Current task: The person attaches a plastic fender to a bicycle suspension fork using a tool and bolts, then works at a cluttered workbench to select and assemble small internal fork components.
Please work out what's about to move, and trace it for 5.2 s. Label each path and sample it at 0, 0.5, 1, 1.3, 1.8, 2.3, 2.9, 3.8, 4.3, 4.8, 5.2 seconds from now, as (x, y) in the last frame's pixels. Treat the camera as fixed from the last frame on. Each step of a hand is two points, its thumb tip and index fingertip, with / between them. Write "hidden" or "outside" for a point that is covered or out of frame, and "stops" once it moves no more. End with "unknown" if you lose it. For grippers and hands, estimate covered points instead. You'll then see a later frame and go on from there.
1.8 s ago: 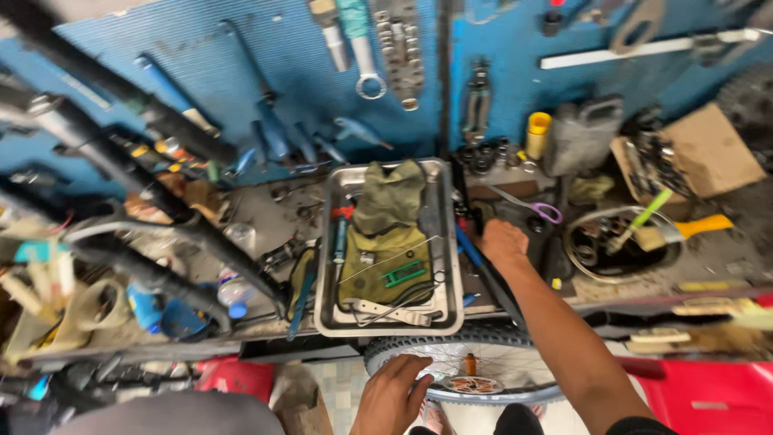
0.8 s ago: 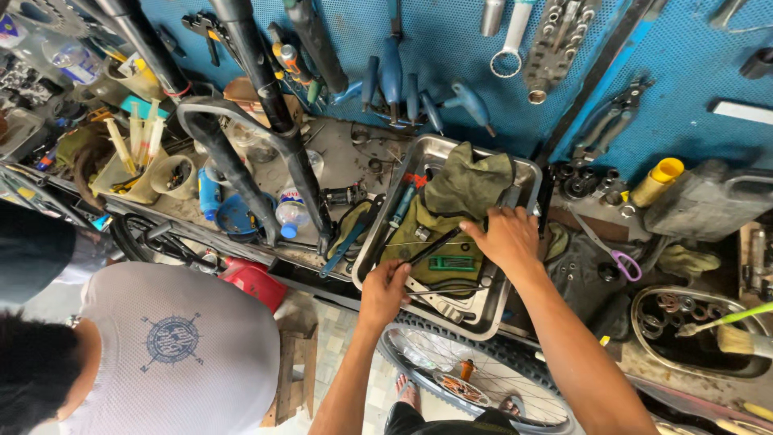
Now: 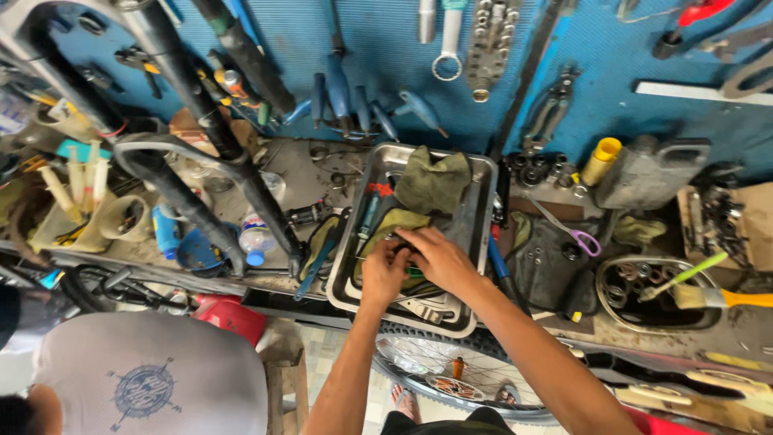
black thru axle: (396, 248) (398, 249) (394, 253) (372, 256) (444, 259) (656, 273) (625, 273) (665, 256) (639, 239) (528, 265) (454, 286)
left hand: (406, 250)/(400, 243) (408, 256)/(404, 248) (396, 260)/(392, 253) (352, 273)/(348, 267) (411, 294)/(414, 281) (625, 318)/(626, 318) (610, 316)/(611, 315) (663, 306)/(665, 309) (642, 302)/(643, 303) (539, 345)/(547, 338) (470, 364)/(482, 356)
right hand: (417, 258)/(401, 230) (422, 255)/(397, 235) (425, 250)/(407, 235) (435, 240)/(422, 220) (466, 243)/(457, 235) (759, 248)/(737, 242) outside outside outside (607, 270)/(560, 236) (530, 266)/(478, 262)

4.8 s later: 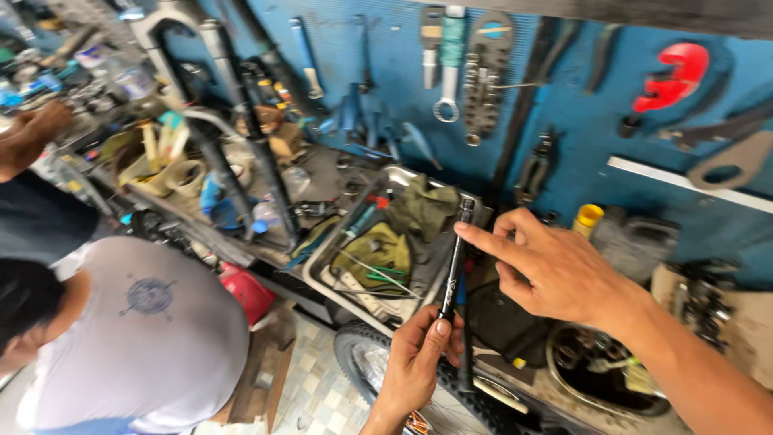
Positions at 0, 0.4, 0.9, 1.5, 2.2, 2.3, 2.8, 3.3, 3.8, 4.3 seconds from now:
black thru axle: (455, 260) (393, 259) (359, 263) (345, 267) (340, 271) (336, 271) (325, 273) (304, 283) (306, 280) (325, 306)
left hand: (444, 321)/(459, 324) (385, 318)/(403, 323) (357, 323)/(370, 324) (344, 325)/(351, 324) (327, 335)/(343, 330) (324, 335)/(341, 329) (324, 328)/(345, 323) (314, 308)/(343, 300) (327, 310)/(351, 300) (345, 339)/(361, 332)
right hand: (506, 272)/(461, 226) (446, 252)/(395, 228) (400, 250)/(342, 233) (369, 304)/(313, 303) (369, 292)/(323, 274) (366, 328)/(321, 301) (376, 347)/(333, 320) (376, 338)/(335, 305) (366, 337)/(328, 300) (376, 390)/(349, 329)

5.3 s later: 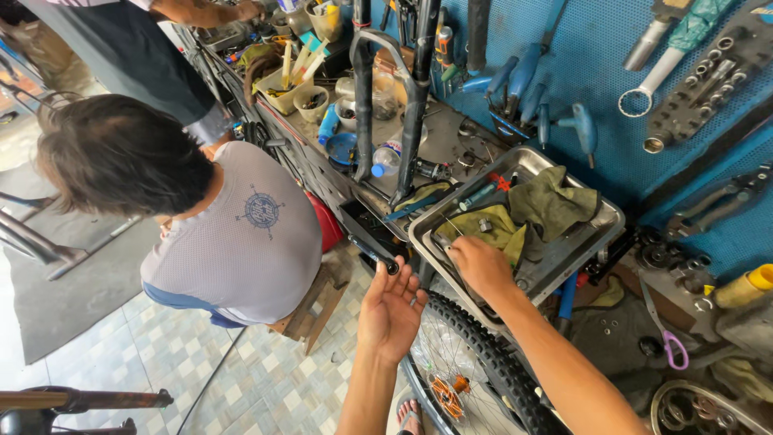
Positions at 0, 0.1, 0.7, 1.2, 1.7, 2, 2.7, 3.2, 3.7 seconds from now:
black thru axle: (373, 254) (374, 250) (386, 233) (379, 235) (326, 271) (321, 279) (308, 276) (304, 241) (289, 252)
thin silver hex key: (452, 245) (452, 234) (440, 274) (440, 274) (496, 281) (517, 260) stops
blue-handled hex wrench: (531, 105) (531, 105) (531, 105) (531, 105) (531, 105) (531, 105) (564, 59) (387, 272) (346, 299)
left hand: (378, 265)/(400, 261) (380, 259)/(400, 254) (391, 248)/(416, 245) (387, 248)/(412, 247) (340, 284)/(359, 279) (336, 295)/(354, 290) (327, 299)/(345, 291) (329, 263)/(350, 258) (323, 282)/(345, 275)
right hand: (449, 251)/(455, 249) (460, 248)/(465, 243) (453, 283)/(460, 273) (452, 286)/(459, 276) (487, 289)/(491, 278) (515, 146)/(546, 120) (582, 59)/(587, 66) (410, 298)/(402, 278) (370, 314)/(365, 315)

